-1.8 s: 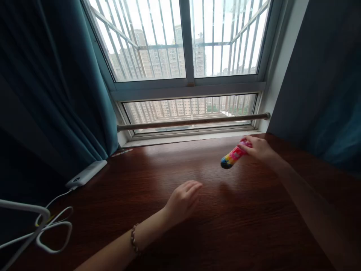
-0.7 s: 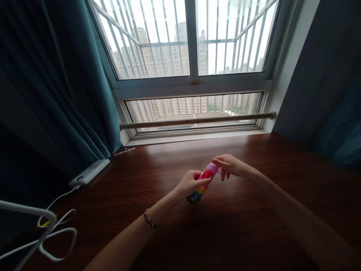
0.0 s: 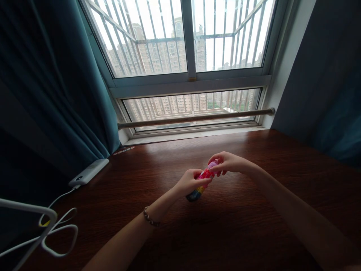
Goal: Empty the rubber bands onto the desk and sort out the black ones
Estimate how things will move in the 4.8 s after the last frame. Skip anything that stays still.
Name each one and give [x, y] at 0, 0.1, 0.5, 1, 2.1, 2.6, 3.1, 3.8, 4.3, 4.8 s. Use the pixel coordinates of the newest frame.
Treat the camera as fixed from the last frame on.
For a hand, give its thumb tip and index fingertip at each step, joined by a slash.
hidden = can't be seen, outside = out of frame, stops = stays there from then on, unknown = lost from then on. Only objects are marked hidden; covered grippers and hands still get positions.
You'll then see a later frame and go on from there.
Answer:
clear plastic bottle: [200, 184] [200, 185] [195, 183] [189, 181] [186, 158] [162, 165] [158, 166] [158, 167] [159, 168] [150, 166]
pink bottle cap with loop: [213, 165] [213, 165] [211, 164] [209, 166] [217, 167] [221, 171] stops
bunch of colourful rubber bands: [200, 185] [200, 185] [194, 185] [187, 182] [186, 156] [163, 164] [158, 166] [159, 168] [160, 169] [151, 167]
left hand: [212, 180]/[210, 181] [211, 180]/[210, 181] [203, 171]/[209, 181] [196, 167]/[203, 186] [191, 162]/[188, 155] [167, 167]/[163, 160] [162, 169]/[159, 161] [164, 171]/[162, 163] [161, 172]/[164, 165] [152, 169]/[153, 161]
right hand: [210, 170]/[208, 168] [211, 171]/[208, 166] [212, 174]/[205, 161] [211, 178]/[201, 160] [218, 173]/[211, 163] [221, 177]/[213, 167] [182, 178]/[177, 171] [168, 181]/[163, 165] [170, 178]/[164, 173] [156, 172]/[157, 173]

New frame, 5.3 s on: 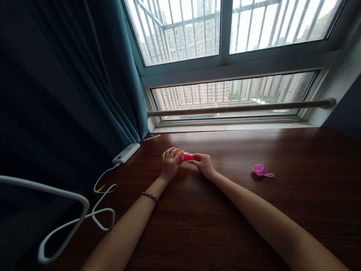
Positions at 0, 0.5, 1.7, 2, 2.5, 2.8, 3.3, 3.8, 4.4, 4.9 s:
bunch of colourful rubber bands: [187, 157] [198, 162] [195, 165] stops
right hand: [189, 161]/[190, 159] [194, 159]/[196, 157] [182, 180]/[182, 179] [179, 206]/[179, 204] [192, 159]/[191, 157] [194, 157]/[193, 156] [194, 158]/[194, 157] [189, 169]/[185, 158] [188, 164]/[190, 164] [188, 163]/[190, 162]

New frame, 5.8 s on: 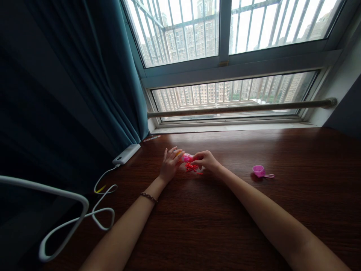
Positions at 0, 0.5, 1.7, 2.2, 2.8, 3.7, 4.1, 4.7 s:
clear plastic bottle: [180, 155] [177, 153] [180, 155] [180, 155] [181, 155] [176, 153] [177, 153] [175, 149]
left hand: [182, 160]/[185, 152] [177, 156]/[178, 149] [181, 159]/[185, 152] [181, 159]/[184, 153] [182, 159]/[184, 151] [177, 155]/[177, 148] [177, 155]/[177, 148] [174, 153]/[178, 146]
right hand: [191, 164]/[192, 163] [192, 160]/[192, 160] [189, 167]/[186, 165] [187, 164]/[188, 164] [188, 163]/[191, 158] [192, 161]/[194, 159] [192, 161]/[192, 157] [192, 160]/[189, 156]

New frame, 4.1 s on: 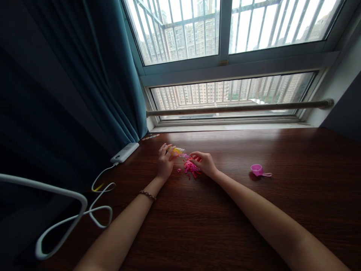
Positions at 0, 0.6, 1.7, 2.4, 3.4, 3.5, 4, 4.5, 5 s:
left hand: [175, 154]/[176, 147] [172, 151]/[177, 145] [178, 155]/[182, 149] [176, 155]/[182, 149] [178, 155]/[179, 147] [178, 154]/[180, 147] [172, 152]/[178, 146] [175, 152]/[178, 144] [181, 155]/[187, 150]
right hand: [190, 160]/[190, 156] [190, 158]/[188, 155] [186, 163]/[183, 158] [187, 161]/[188, 159] [190, 158]/[190, 152] [188, 161]/[188, 151] [189, 160]/[189, 159] [188, 163]/[186, 152] [185, 168]/[183, 155]

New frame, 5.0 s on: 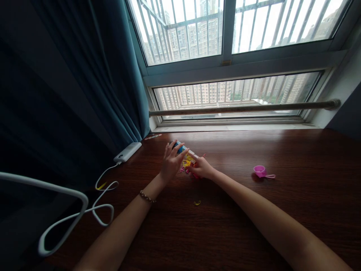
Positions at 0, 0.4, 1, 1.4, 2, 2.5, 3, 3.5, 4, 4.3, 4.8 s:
clear plastic bottle: [184, 151] [181, 149] [180, 148] [176, 148] [177, 147] [184, 150] [181, 150] [179, 149] [175, 148] [177, 148] [182, 150]
left hand: [183, 155]/[190, 150] [179, 153]/[185, 147] [179, 153]/[184, 146] [175, 152]/[182, 146] [176, 151]/[182, 145] [185, 156]/[191, 148] [180, 153]/[185, 147] [177, 152]/[182, 147] [173, 151]/[178, 144] [178, 151]/[183, 145] [182, 154]/[187, 149]
right hand: [188, 168]/[185, 155] [187, 162]/[184, 160] [189, 161]/[190, 159] [191, 163]/[192, 157] [191, 160]/[189, 155] [187, 170]/[187, 149] [187, 163]/[184, 158] [189, 159]/[188, 160] [191, 160]/[190, 157] [187, 166]/[187, 150] [186, 164]/[183, 156]

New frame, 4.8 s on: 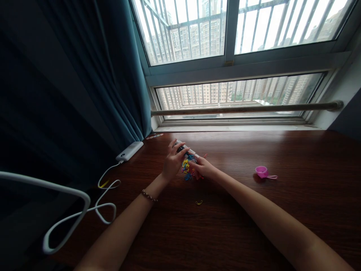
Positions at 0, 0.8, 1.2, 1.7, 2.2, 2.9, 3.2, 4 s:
clear plastic bottle: [184, 150] [181, 149] [178, 148] [177, 146] [179, 146] [185, 148] [182, 148] [178, 146]
left hand: [185, 154]/[189, 149] [180, 153]/[186, 147] [178, 154]/[185, 149] [175, 153]/[184, 146] [177, 150]/[183, 144] [185, 153]/[190, 148] [179, 151]/[185, 146] [175, 150]/[181, 145]
right hand: [188, 163]/[185, 156] [191, 159]/[192, 162] [193, 160]/[193, 159] [194, 159]/[195, 156] [195, 158]/[192, 154] [188, 164]/[186, 151] [191, 159]/[186, 157] [193, 160]/[191, 158]

